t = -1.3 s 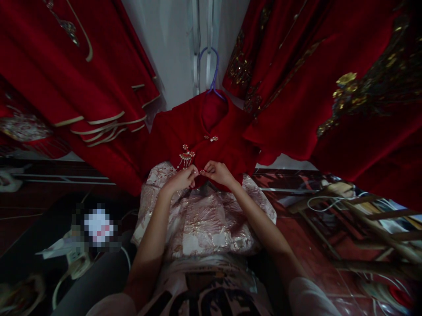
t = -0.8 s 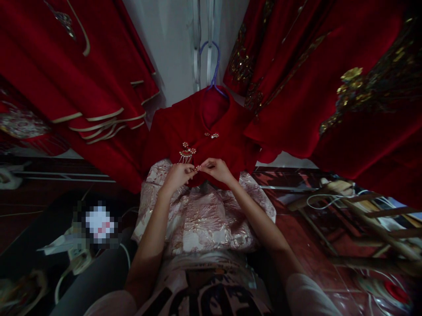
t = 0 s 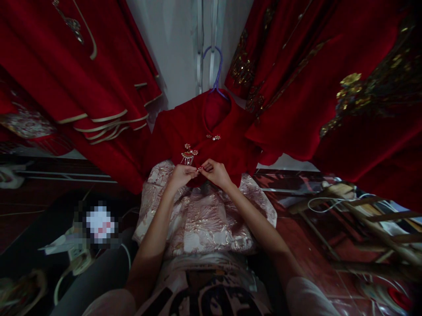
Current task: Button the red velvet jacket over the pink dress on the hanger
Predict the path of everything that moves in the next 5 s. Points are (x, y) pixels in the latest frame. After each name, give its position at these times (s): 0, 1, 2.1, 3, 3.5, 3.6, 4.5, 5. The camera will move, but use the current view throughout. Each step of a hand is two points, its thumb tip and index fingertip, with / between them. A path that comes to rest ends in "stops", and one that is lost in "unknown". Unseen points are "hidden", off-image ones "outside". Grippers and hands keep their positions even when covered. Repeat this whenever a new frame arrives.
red velvet jacket: (203, 138) (203, 138) (205, 139) (206, 142) (208, 144) (209, 144) (206, 117) (209, 117)
left hand: (200, 174)/(199, 171) (199, 176)/(196, 172) (193, 151)/(193, 150) (213, 142)/(214, 137) (215, 139)/(216, 136) (215, 140)/(218, 138) (199, 142)/(192, 134) (184, 118)/(170, 111)
right hand: (200, 170)/(202, 169) (209, 164)/(210, 159) (207, 176)/(208, 174) (215, 186)/(215, 181) (219, 183)/(217, 180) (220, 175)/(218, 171) (229, 124)/(244, 119) (244, 111)/(250, 123)

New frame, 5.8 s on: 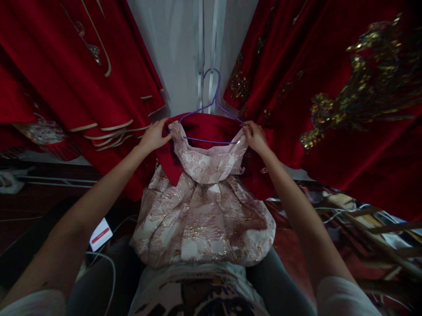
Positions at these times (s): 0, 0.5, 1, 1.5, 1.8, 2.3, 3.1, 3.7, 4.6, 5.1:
red velvet jacket: (208, 131) (208, 134) (203, 145) (203, 145) (203, 145) (203, 145) (203, 145) (203, 145) (203, 145) (183, 155)
pink brocade dress: (206, 207) (205, 207) (204, 206) (204, 211) (203, 216) (203, 212) (203, 210) (204, 206) (202, 204) (201, 203)
left hand: (171, 134)/(168, 118) (162, 126)/(168, 129) (171, 123)/(172, 125) (170, 151)/(170, 155) (205, 155)/(203, 156) (203, 158)/(203, 159) (210, 160)/(211, 162) (162, 133)/(161, 139) (178, 123)/(178, 128) (168, 152)/(167, 153)
right hand: (245, 127)/(240, 126) (245, 127)/(243, 124) (252, 131)/(248, 128) (262, 155)/(255, 153) (234, 166)/(231, 167) (270, 138)/(266, 137) (259, 124)/(256, 123) (246, 124)/(245, 124) stops

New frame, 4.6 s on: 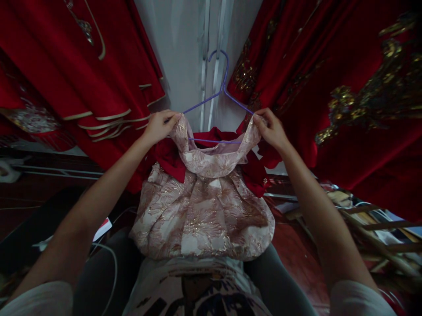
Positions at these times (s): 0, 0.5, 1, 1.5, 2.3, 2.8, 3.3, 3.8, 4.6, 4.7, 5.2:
red velvet jacket: (210, 139) (184, 149) (174, 156) (169, 151) (188, 129) (192, 131) (190, 128) (198, 127) (202, 127) (203, 127) (210, 125)
pink brocade dress: (206, 202) (206, 203) (205, 203) (207, 204) (201, 205) (200, 205) (201, 208) (203, 205) (202, 212) stops
left hand: (179, 114)/(179, 119) (168, 146)/(167, 146) (172, 141)/(173, 137) (167, 123)/(163, 125) (187, 100)/(183, 106) (175, 133)/(171, 129) (219, 136)/(212, 135) (196, 126)/(194, 124) (195, 126)/(193, 124) (195, 126)/(193, 124) (198, 128)/(195, 126)
right hand: (253, 117)/(251, 117) (252, 117)/(251, 119) (252, 117)/(251, 119) (252, 116)/(250, 119) (254, 119)/(253, 120) (251, 119)/(251, 121) (247, 116)/(243, 122) (238, 106)/(225, 121) (239, 101)/(232, 117) (236, 109)/(234, 116) (269, 121)/(267, 113)

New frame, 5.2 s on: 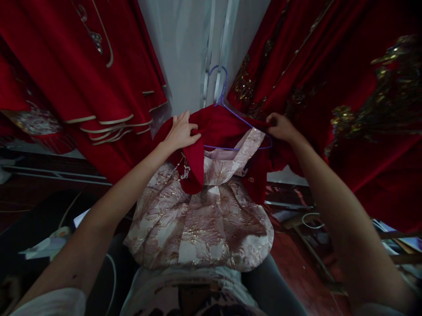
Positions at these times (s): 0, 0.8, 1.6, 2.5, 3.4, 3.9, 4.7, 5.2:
red velvet jacket: (211, 133) (212, 138) (211, 141) (206, 148) stops
left hand: (199, 135)/(196, 133) (202, 137)/(198, 134) (202, 137)/(200, 136) (207, 157)/(207, 148) (214, 159)/(212, 155) (214, 158)/(213, 157) (212, 158)/(214, 154) (214, 161)/(216, 155)
right hand: (267, 130)/(265, 123) (267, 146)/(260, 134) (231, 146)/(232, 136) (214, 160)/(218, 153) (220, 155)/(216, 150) (219, 156)/(217, 148) (222, 157)/(226, 151) (234, 167)/(237, 160)

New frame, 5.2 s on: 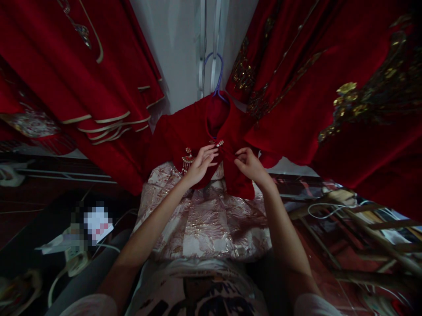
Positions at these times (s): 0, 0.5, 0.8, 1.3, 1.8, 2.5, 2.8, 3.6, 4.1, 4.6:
left hand: (214, 155)/(215, 148) (196, 158)/(189, 157) (194, 156)/(188, 155) (189, 153)/(190, 152) (191, 157)/(190, 154) (201, 181)/(200, 172) (194, 177)/(195, 171) (200, 180)/(199, 176) stops
right hand: (235, 160)/(238, 153) (240, 174)/(240, 161) (213, 166)/(212, 159) (194, 155)/(192, 151) (195, 153)/(193, 152) (211, 177)/(213, 173) (212, 179)/(215, 177) (203, 177)/(206, 175) (204, 175)/(205, 173) (211, 172)/(209, 171)

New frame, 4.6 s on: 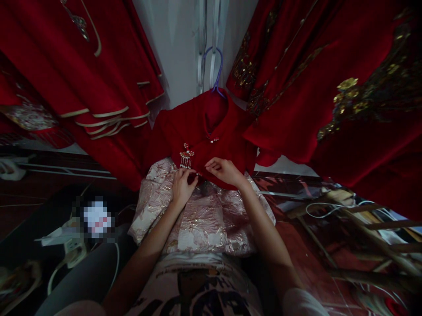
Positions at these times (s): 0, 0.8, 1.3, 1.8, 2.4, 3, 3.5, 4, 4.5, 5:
red velvet jacket: (202, 136) (202, 136) (203, 138) (203, 138) (206, 142) (205, 142) (203, 122) (206, 119) (209, 135) (209, 135)
pink brocade dress: (202, 216) (202, 216) (202, 216) (202, 216) (202, 216) (202, 216) (202, 216) (202, 216) (202, 200) (203, 198)
left hand: (195, 177)/(195, 173) (198, 173)/(197, 174) (190, 152)/(191, 150) (192, 151)/(192, 151) (214, 141)/(214, 138) (215, 139)/(217, 139) (194, 129)/(187, 131) (182, 113)/(178, 115) (169, 118)/(170, 122) (155, 123)/(156, 126)
right hand: (208, 169)/(206, 167) (202, 175)/(202, 173) (216, 177)/(215, 176) (215, 178)/(214, 176) (229, 190)/(226, 186) (228, 166)/(223, 164) (215, 123)/(233, 120) (244, 112)/(251, 126) (253, 119)/(252, 119) (271, 129)/(268, 129)

